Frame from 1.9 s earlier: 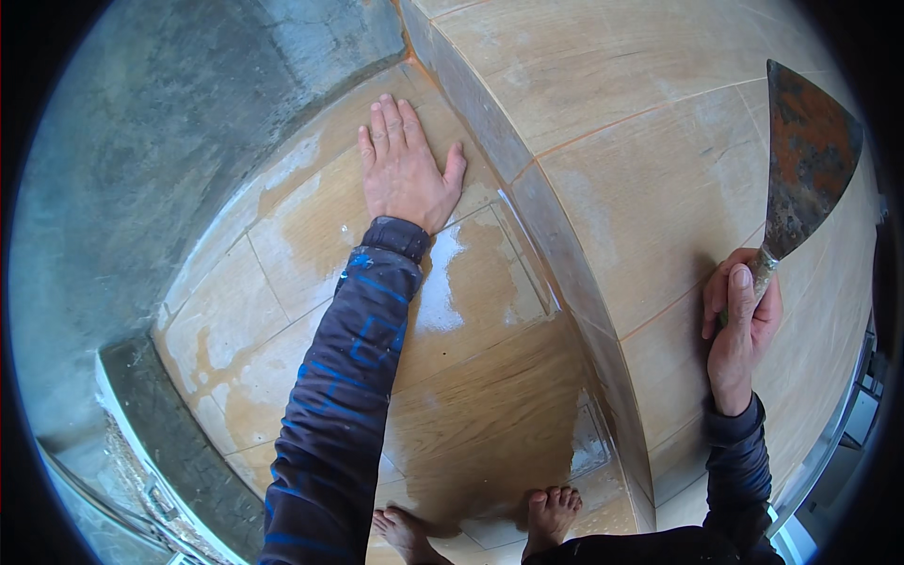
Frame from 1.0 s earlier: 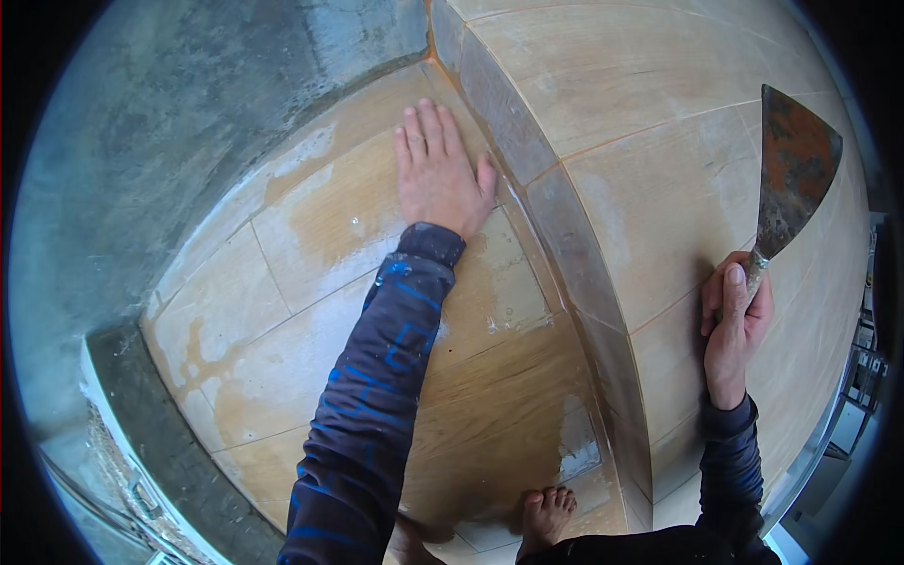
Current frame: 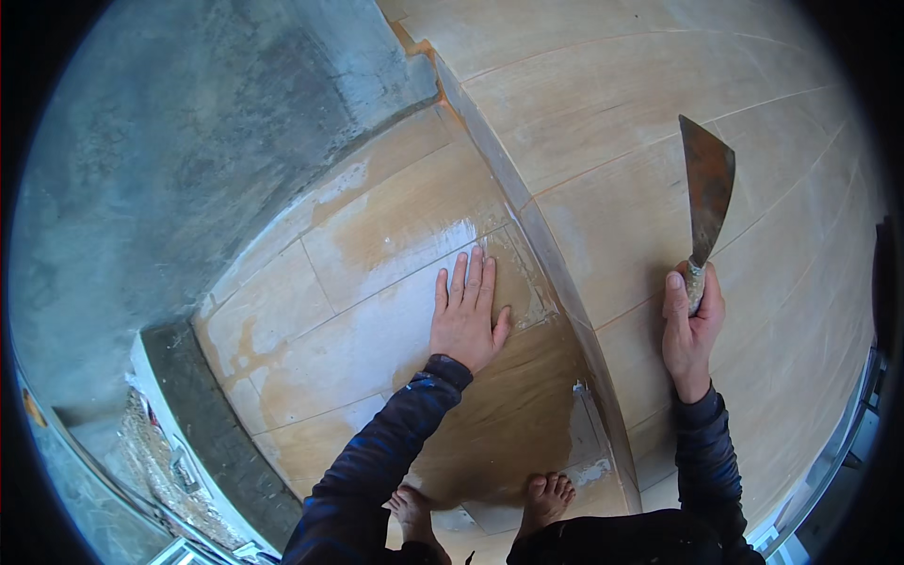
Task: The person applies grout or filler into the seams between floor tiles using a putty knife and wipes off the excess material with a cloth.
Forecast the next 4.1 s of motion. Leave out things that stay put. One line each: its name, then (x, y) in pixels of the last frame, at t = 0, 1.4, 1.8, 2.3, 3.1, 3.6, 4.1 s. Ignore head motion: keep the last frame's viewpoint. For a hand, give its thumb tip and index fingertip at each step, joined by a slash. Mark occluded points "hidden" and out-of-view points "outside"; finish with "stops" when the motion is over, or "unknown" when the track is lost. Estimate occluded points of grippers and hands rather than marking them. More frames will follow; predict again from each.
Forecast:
rusty metal putty knife: (705, 223) (458, 283) (349, 215) (411, 170) (417, 169) (419, 169) (434, 173)
left hand: (506, 310)/(487, 260) (416, 285)/(442, 247) (363, 247)/(368, 257) (387, 180)/(376, 183) (395, 180)/(383, 185) (397, 180)/(381, 185) (378, 213)/(386, 192)
right hand: (674, 271)/(674, 281) (462, 341)/(482, 318) (377, 299)/(386, 268) (440, 271)/(446, 223) (437, 269)/(445, 223) (437, 264)/(443, 221) (371, 180)/(365, 167)

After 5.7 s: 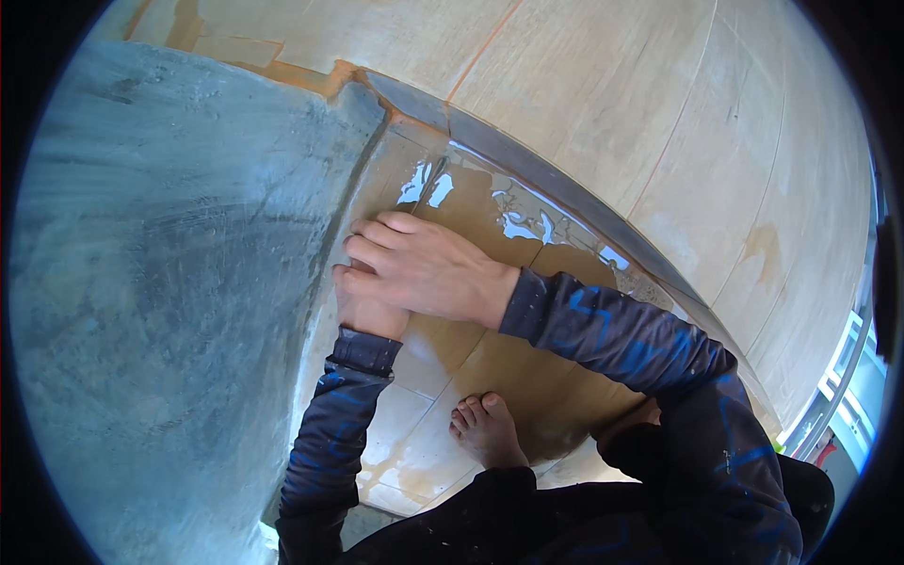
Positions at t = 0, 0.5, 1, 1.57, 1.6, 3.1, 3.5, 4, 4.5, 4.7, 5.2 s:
rusty metal putty knife: (422, 196) (405, 226) (409, 207) (380, 285) (381, 283) (417, 181) (417, 183) (422, 181) (426, 174) (427, 177) (436, 170)
left hand: (403, 267)/(393, 245) (399, 246)/(382, 249) (402, 234)/(386, 247) (387, 313)/(393, 318) (388, 313)/(397, 317) (405, 213)/(395, 210) (405, 218)/(394, 217) (413, 213)/(395, 209) (416, 203)/(399, 207) (415, 202)/(398, 207) (427, 202)/(411, 203)
right hand: (379, 283)/(351, 273) (476, 311)/(466, 296) (473, 308)/(464, 292) (477, 307)/(468, 293) (477, 306)/(468, 292) (479, 305)/(469, 291) (480, 306)/(469, 291) (479, 307)/(468, 292) (481, 305)/(470, 292) (481, 304)/(470, 292) (484, 296)/(472, 286)

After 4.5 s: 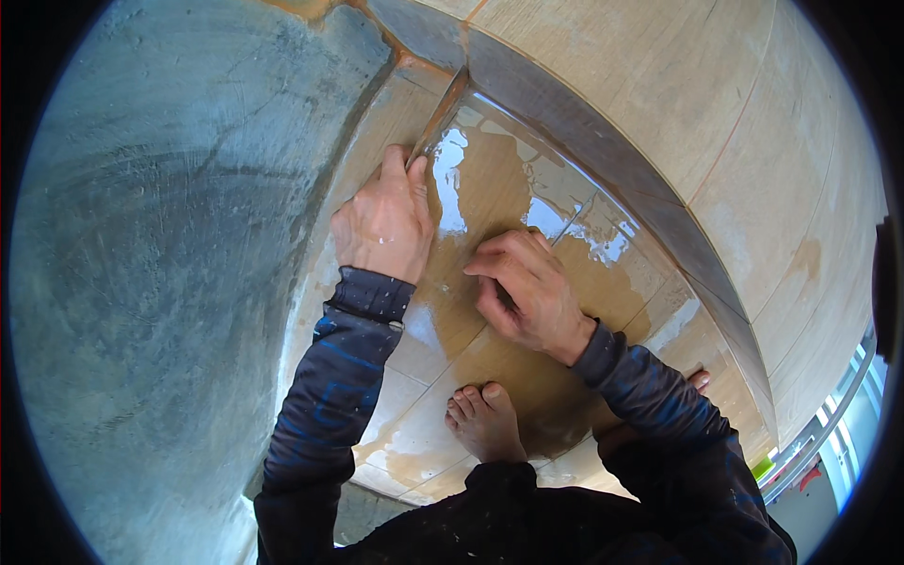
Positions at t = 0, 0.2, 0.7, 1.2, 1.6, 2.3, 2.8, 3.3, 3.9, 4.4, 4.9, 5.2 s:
rusty metal putty knife: (434, 127) (435, 131) (446, 124) (450, 120) (389, 190) (552, 267) (556, 294) (568, 293) (568, 305) (571, 303) (562, 299) (560, 298)
left hand: (419, 161)/(400, 164) (418, 159)/(399, 165) (433, 160)/(414, 161) (426, 154)/(405, 161) (390, 229)/(387, 226) (461, 233)/(431, 173) unknown
right hand: (489, 286)/(477, 270) (489, 284)/(477, 269) (493, 275)/(479, 262) (490, 277)/(479, 264) (486, 273)/(477, 260) (562, 327)/(551, 280) (565, 336)/(553, 301) (570, 334)/(558, 302) (574, 337)/(556, 307) stops

